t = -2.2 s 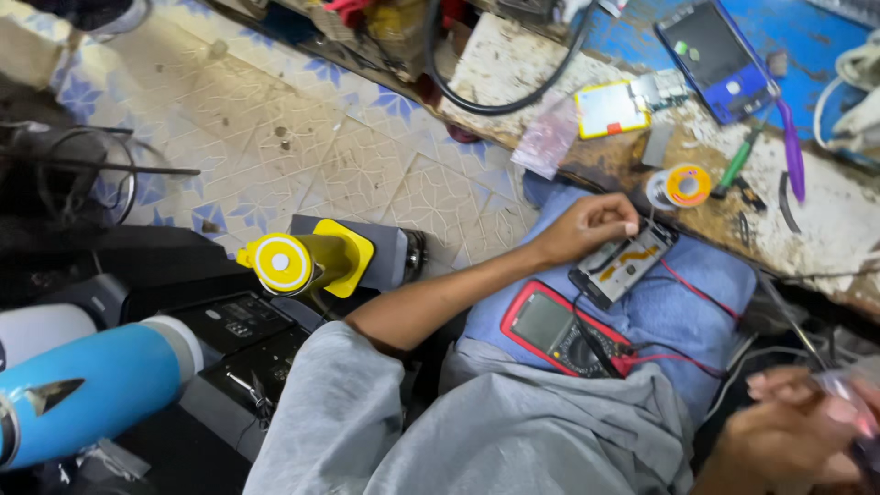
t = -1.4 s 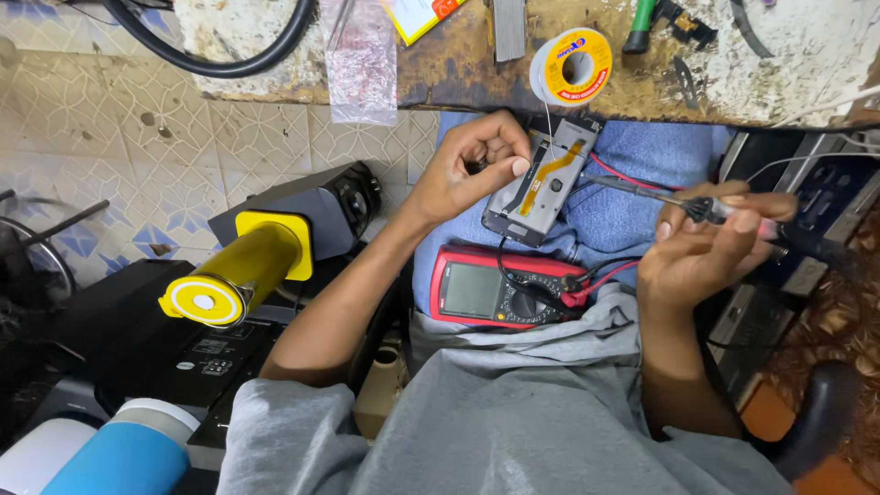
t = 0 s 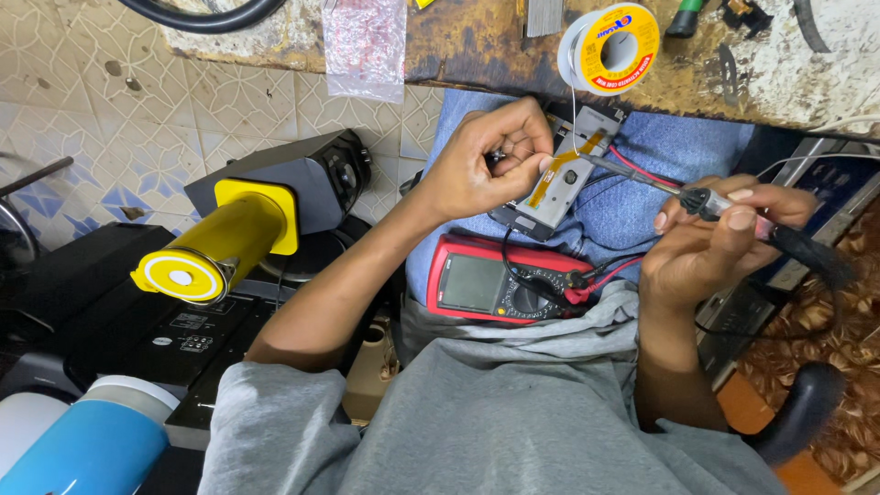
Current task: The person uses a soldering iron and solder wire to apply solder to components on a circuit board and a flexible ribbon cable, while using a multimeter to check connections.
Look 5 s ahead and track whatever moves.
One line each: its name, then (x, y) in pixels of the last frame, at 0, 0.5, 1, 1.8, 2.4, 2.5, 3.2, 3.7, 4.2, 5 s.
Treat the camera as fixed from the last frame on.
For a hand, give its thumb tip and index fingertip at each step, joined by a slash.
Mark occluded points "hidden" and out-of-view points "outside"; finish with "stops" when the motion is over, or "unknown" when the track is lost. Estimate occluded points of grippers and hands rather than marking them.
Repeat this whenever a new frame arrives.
soldering iron: (718, 206) (714, 205) (718, 205) (720, 205) (744, 218) (746, 217) (703, 228) (700, 224) (698, 223) (763, 234)
small dark coil with thin wire: (495, 158) (494, 160) (494, 158) (490, 156) (491, 154) (490, 154) (489, 155) (487, 155) (486, 156) (488, 191)
left hand: (551, 160)/(540, 163) (551, 160)/(540, 163) (551, 158)/(540, 164) (551, 160)/(537, 164) (551, 162)/(536, 168) (551, 160)/(536, 168) (548, 157)/(536, 167) (546, 155)/(530, 164) (545, 155)/(532, 163) (551, 193)/(541, 197)
right hand: (739, 206)/(741, 208) (735, 205)/(740, 205) (744, 203)/(740, 202) (742, 205)/(738, 201) (777, 236)/(776, 202) (779, 237)/(770, 203) (720, 245)/(715, 257) (717, 242)/(712, 254) (712, 239)/(710, 252) (770, 266)/(786, 249)

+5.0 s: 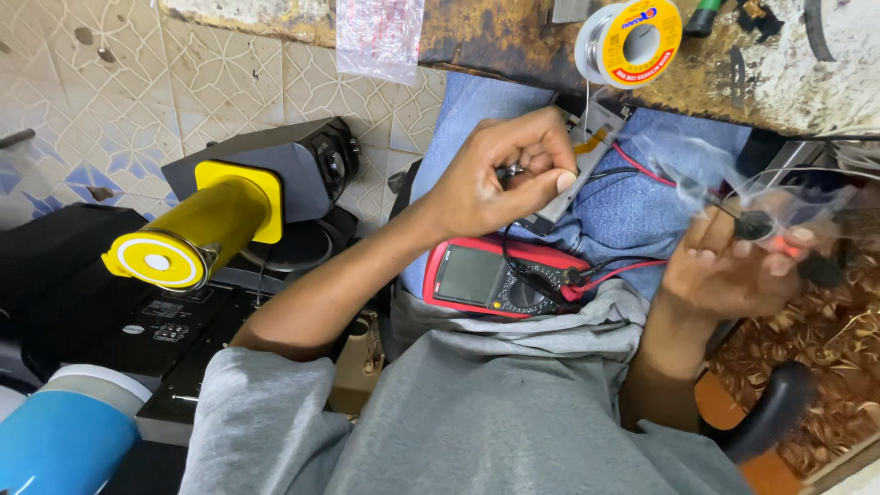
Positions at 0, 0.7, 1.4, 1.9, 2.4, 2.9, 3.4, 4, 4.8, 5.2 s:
soldering iron: (763, 231) (748, 269) (745, 270) (747, 269) (744, 270) (750, 272) (828, 293) (835, 271) (847, 235) (786, 224)
small dark coil with thin wire: (507, 173) (512, 251) (510, 251) (510, 250) (508, 251) (507, 254) (509, 246) (502, 220) (468, 174) hidden
left hand: (574, 176)/(561, 182) (588, 265)/(575, 262) (584, 264)/(572, 263) (584, 263)/(575, 261) (584, 263)/(572, 262) (581, 265)/(568, 265) (578, 248)/(564, 246) (573, 210)/(559, 216) (531, 139)/(531, 139) outside
right hand: (768, 263)/(785, 246) (795, 288)/(762, 265) (791, 285)/(759, 267) (790, 285)/(761, 266) (792, 285)/(759, 269) (797, 288)/(764, 272) outside/(856, 296) unknown

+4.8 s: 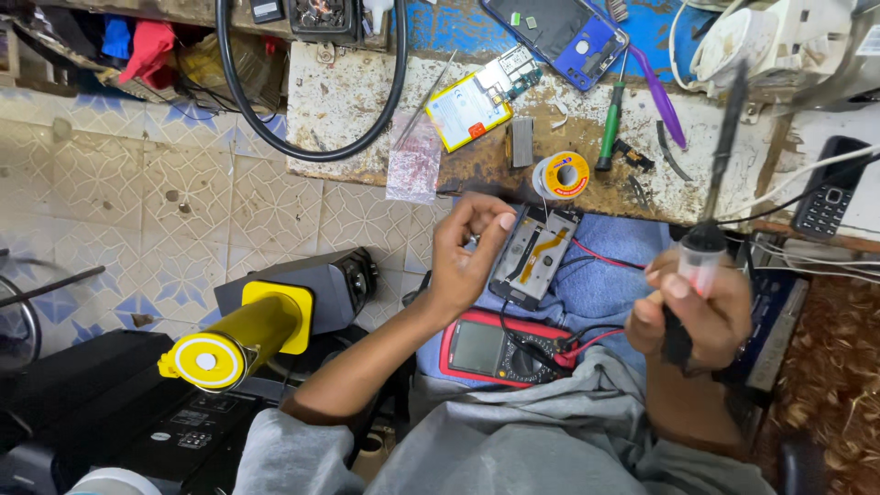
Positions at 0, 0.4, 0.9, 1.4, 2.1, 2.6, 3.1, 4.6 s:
soldering iron: (703, 254) (676, 258) (686, 252) (682, 251) (674, 254) (653, 251) (582, 207) (528, 150)
small green circuit board: (512, 73) (512, 73) (513, 75) (489, 49) (480, 155) (452, 151) (467, 153) (484, 170)
left hand: (507, 218)/(508, 219) (506, 95)/(491, 86) (506, 106)/(476, 79) (468, 53)/(468, 74) (441, 155)/(437, 181) (451, 173)/(436, 178) (497, 191)/(485, 179) (485, 199)/(464, 178)
right hand: (648, 303)/(669, 283) (641, 310)/(655, 289) (655, 303)/(666, 282) (653, 300)/(663, 280) (646, 306)/(661, 286) (629, 306)/(639, 285) (558, 260)/(565, 231) (530, 182)/(506, 171)

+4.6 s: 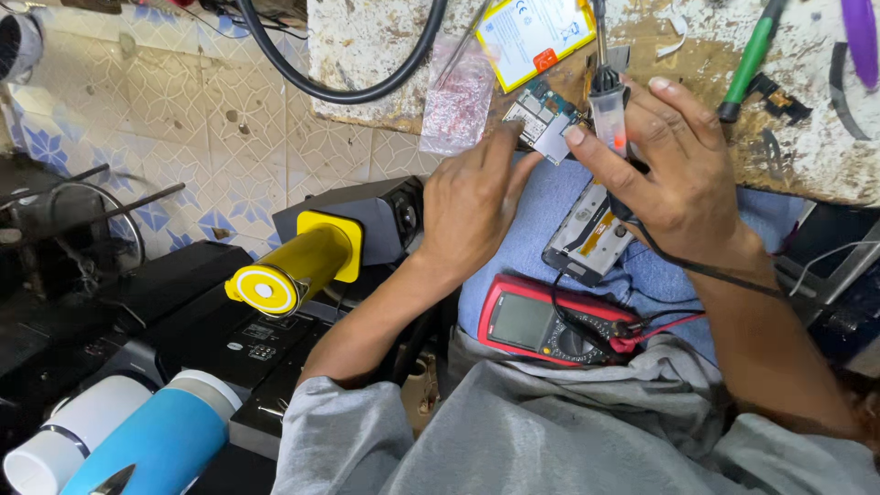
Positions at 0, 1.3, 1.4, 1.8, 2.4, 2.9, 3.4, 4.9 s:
soldering iron: (608, 103) (616, 258) (609, 256) (603, 253) (629, 236) (651, 236) (637, 216) (706, 170)
small dark coil with thin wire: hidden hidden hidden hidden (482, 254) (495, 273) hidden (515, 229)
left hand: (542, 160)/(517, 130) (488, 223)/(513, 220) (495, 225)/(519, 222) (485, 218)/(508, 213) (529, 249)/(541, 227) (556, 279)/(552, 256) (547, 262)/(547, 257) (571, 235)/(570, 230)
right hand: (604, 149)/(571, 133) (554, 296)/(562, 292) (549, 289)/(556, 289) (540, 290)/(552, 290) (572, 283)/(581, 277) (594, 292)/(587, 263) (563, 258)/(588, 263) (614, 214)/(653, 216)

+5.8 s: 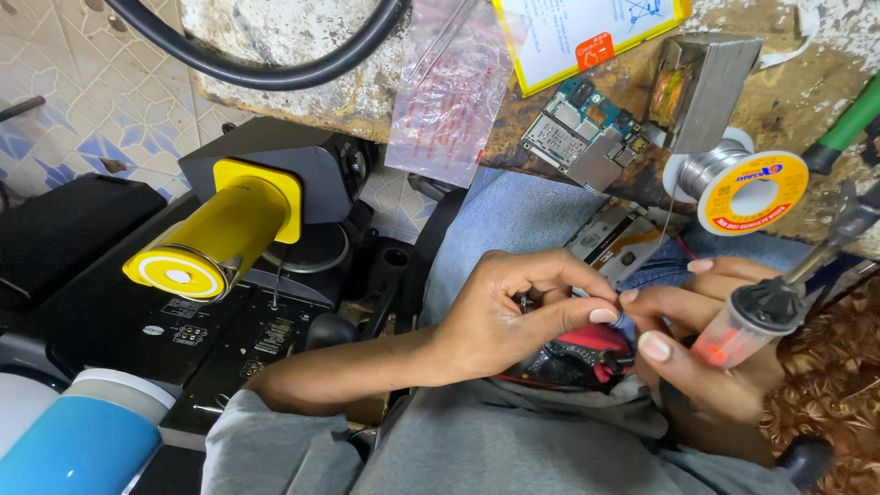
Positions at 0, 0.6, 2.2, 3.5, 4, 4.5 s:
soldering iron: (756, 316) (809, 328) (730, 360) (708, 353) stops
small dark coil with thin wire: (527, 298) (508, 249) (512, 227) stops
left hand: (607, 311)/(610, 306) (578, 239)/(581, 232) (582, 207)/(583, 203) stops
right hand: (655, 339)/(636, 313) (664, 340)/(699, 361) (736, 402)/(748, 388) (717, 408)/(712, 386) (726, 421)/(713, 388) (727, 423)/(712, 392)

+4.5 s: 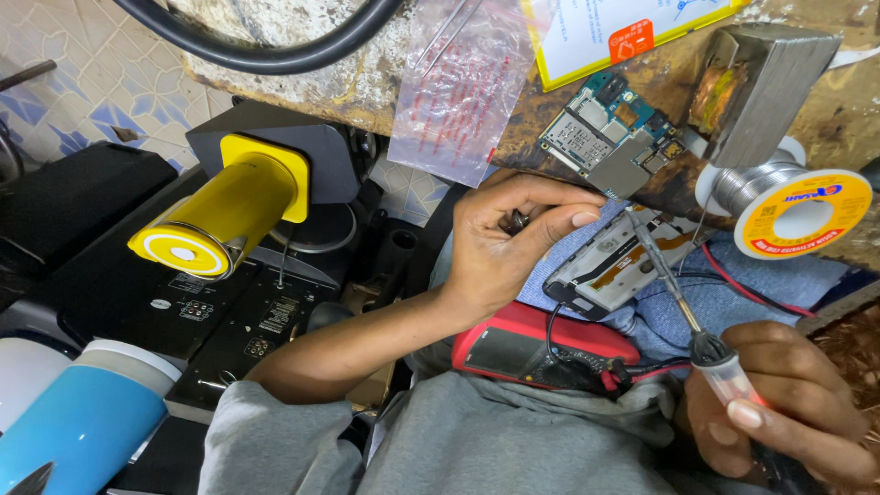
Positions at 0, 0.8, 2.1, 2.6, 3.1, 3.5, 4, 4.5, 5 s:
soldering iron: (718, 366) (714, 362) (779, 424) (783, 427) (792, 415) (785, 401) (793, 378) (787, 374) (780, 377)
right hand: (736, 444)/(722, 408) (725, 429)/(721, 393) outside/(802, 454) outside/(814, 464) (854, 409)/(859, 417) (851, 377)/(870, 409) (867, 468)/(821, 415) (853, 459)/(807, 406) (840, 467)/(802, 410)

